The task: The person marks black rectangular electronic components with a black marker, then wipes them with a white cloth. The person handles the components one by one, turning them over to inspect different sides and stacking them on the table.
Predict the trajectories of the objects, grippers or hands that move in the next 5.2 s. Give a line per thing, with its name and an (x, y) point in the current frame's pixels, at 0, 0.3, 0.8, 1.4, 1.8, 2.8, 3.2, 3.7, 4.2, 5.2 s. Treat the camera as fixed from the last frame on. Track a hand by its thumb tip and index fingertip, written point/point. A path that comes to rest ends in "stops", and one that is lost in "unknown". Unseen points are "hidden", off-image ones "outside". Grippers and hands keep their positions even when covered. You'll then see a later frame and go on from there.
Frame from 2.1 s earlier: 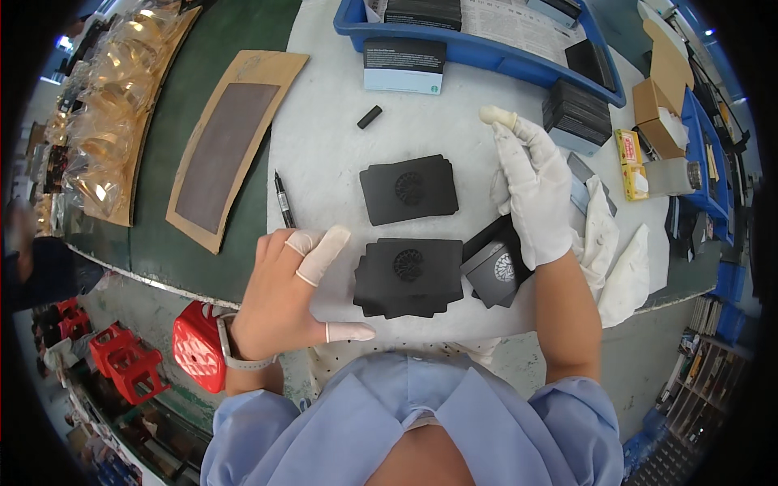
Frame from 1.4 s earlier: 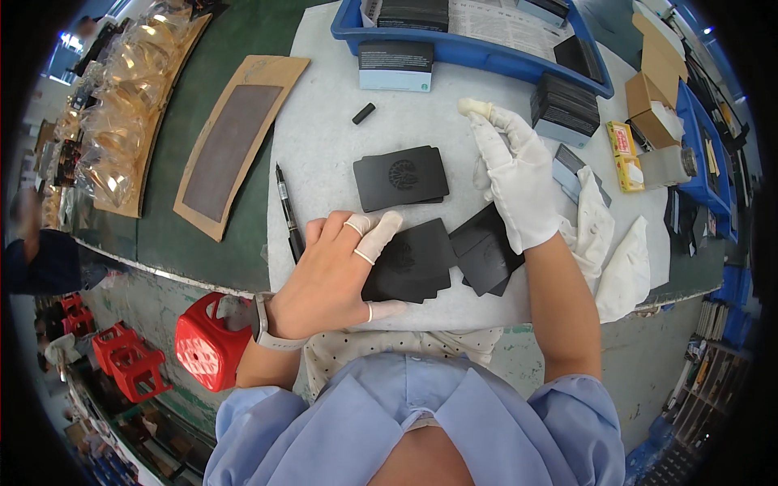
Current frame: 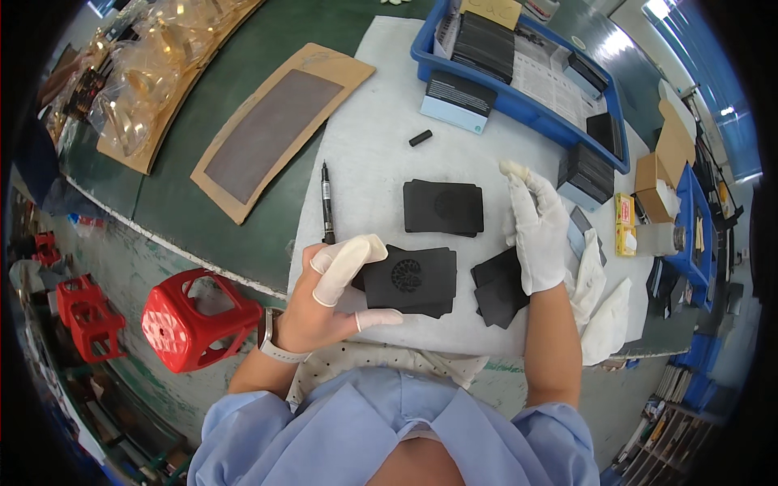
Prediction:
black card with round logo: (405, 277) (308, 286) (290, 268) (333, 202) (329, 208) (332, 213) stops
black marker pen: (327, 205) (327, 205) (385, 187) (552, 237) stops
left hand: (393, 322)/(367, 243) (330, 317)/(255, 280) (319, 297)/(249, 263) (355, 245)/(299, 175) (363, 271)/(295, 200) (336, 266)/(287, 210) (334, 263)/(290, 206) unknown
right hand: (509, 182)/(502, 171) (432, 197)/(443, 150) (390, 192)/(397, 134) (539, 200)/(555, 164) (389, 244)/(375, 208) (352, 237)/(353, 222) (351, 228)/(354, 218) (346, 230)/(350, 221) (348, 240)/(354, 221) (342, 241)/(353, 215)

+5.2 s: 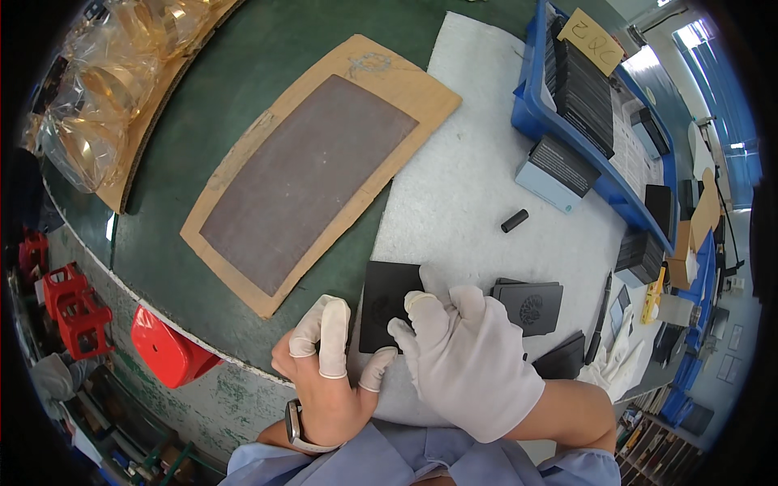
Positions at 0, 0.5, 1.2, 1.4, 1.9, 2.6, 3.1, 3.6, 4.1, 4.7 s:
black card with round logo: (389, 306) (391, 307) (389, 306) (389, 304) (389, 298) (418, 341) (456, 395) (454, 404) (469, 418) (469, 424)
left hand: (386, 356)/(340, 304) (384, 356)/(340, 305) (382, 356)/(338, 304) (384, 353)/(342, 301) (418, 335)/(349, 276) (412, 373)/(336, 345) (462, 420)/(422, 379) (458, 424)/(421, 403) (460, 437)/(449, 410) (454, 446)/(454, 413)
right hand: (401, 337)/(419, 309) (403, 344)/(420, 314) (401, 343)/(418, 310) (405, 327)/(422, 294) (574, 338)/(577, 304) (509, 349)/(545, 260) (499, 365)/(495, 303) (520, 402)/(565, 313) (517, 394)/(556, 328) (529, 376)/(522, 335)

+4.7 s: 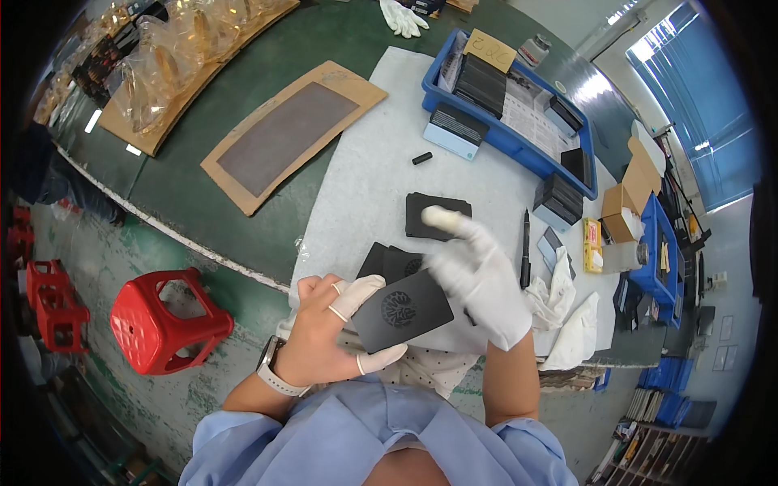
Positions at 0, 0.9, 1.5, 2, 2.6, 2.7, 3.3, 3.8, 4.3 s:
black card with round logo: (401, 310) (392, 304) (391, 295) (382, 281) (387, 282) (388, 282) (380, 280) (385, 314) (394, 329)
left hand: (394, 349)/(382, 284) (387, 345)/(374, 279) (385, 336)/(351, 251) (408, 330)/(323, 243) (387, 321)/(315, 244) (377, 318)/(313, 243) (416, 343)/(337, 239) (403, 352)/(363, 253) (406, 374)/(377, 268)
right hand: (438, 243)/(431, 220) (453, 248)/(453, 219) (428, 264)/(433, 227) (422, 266)/(435, 226) (429, 264)/(443, 224) (430, 264)/(445, 224) (388, 298)/(416, 229) (374, 304)/(389, 237) (423, 266)/(423, 226)

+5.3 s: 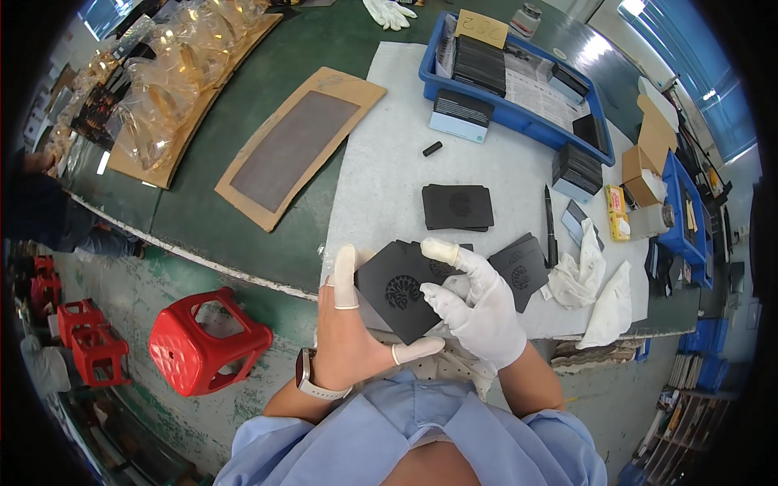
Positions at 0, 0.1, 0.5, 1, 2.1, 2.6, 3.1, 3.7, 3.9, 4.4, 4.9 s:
black card with round logo: (402, 292) (403, 293) (394, 294) (393, 287) (407, 291) (406, 294) (413, 308) (359, 298) (347, 305) (344, 312) (346, 313)
black marker pen: (551, 226) (551, 226) (551, 226) (551, 226) (551, 226) (551, 226) (551, 226) (553, 223) (560, 226) (570, 279) (447, 334)
left hand: (435, 340)/(360, 247) (430, 341)/(363, 250) (427, 336)/(353, 252) (436, 334)/(358, 255) (439, 332)/(374, 259) (436, 333)/(371, 261) (427, 338)/(363, 251) (389, 317)/(345, 264) (380, 326)/(331, 270) (374, 334)/(332, 281) (374, 334)/(333, 284)
right hand: (427, 293)/(426, 245) (427, 291)/(426, 248) (460, 255)/(471, 217) (432, 275)/(424, 248) (421, 294)/(427, 240) (465, 247)/(471, 216) (428, 285)/(424, 250) (551, 211)/(561, 182) (558, 209)/(559, 184) (551, 260)/(533, 245) (403, 330)/(401, 316)

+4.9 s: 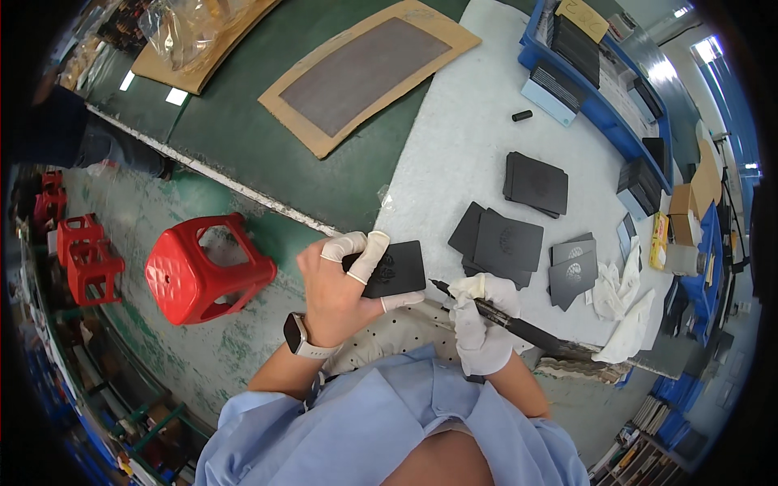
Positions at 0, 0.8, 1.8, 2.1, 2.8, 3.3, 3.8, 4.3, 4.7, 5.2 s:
black marker pen: (496, 316) (484, 304) (481, 303) (485, 302) (483, 301) (475, 302) (468, 296) (471, 293) (487, 295) (452, 297)
right hand: (454, 302)/(454, 286) (435, 292)/(446, 283) (441, 289)/(446, 288) (442, 290)/(442, 285) (444, 284)/(451, 281) (431, 289)/(432, 280) (423, 281)/(431, 267) (429, 276)/(430, 269) (450, 280)/(453, 278) (438, 281)/(435, 239)

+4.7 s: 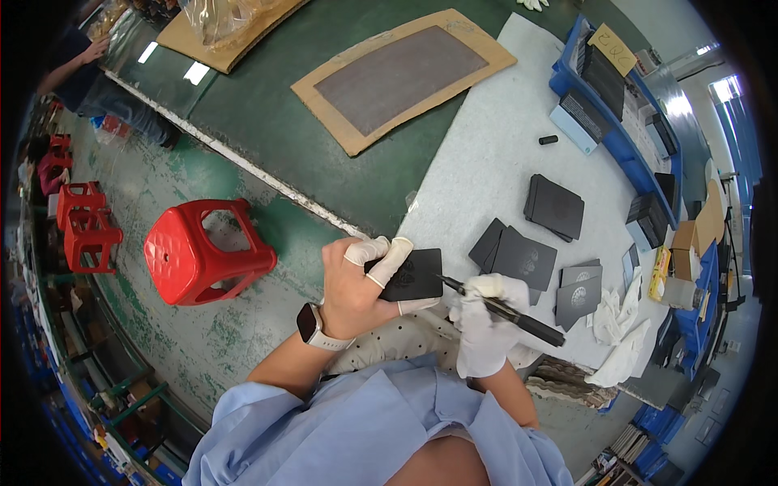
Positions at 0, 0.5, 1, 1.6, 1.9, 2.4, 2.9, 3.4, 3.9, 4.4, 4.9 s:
black marker pen: (501, 310) (468, 308) (516, 291) (495, 292) (493, 292) (494, 295) (503, 299) (493, 295) (494, 300) (497, 304) (499, 304)
right hand: (466, 292)/(469, 289) (454, 291)/(459, 250) (478, 269)/(494, 262) (453, 274)/(467, 270) (453, 274)/(466, 268) (454, 276)/(465, 274) (461, 276)/(473, 274) (455, 277)/(466, 274) (453, 282)/(467, 280) (455, 287)/(468, 286) (456, 288)/(473, 286)

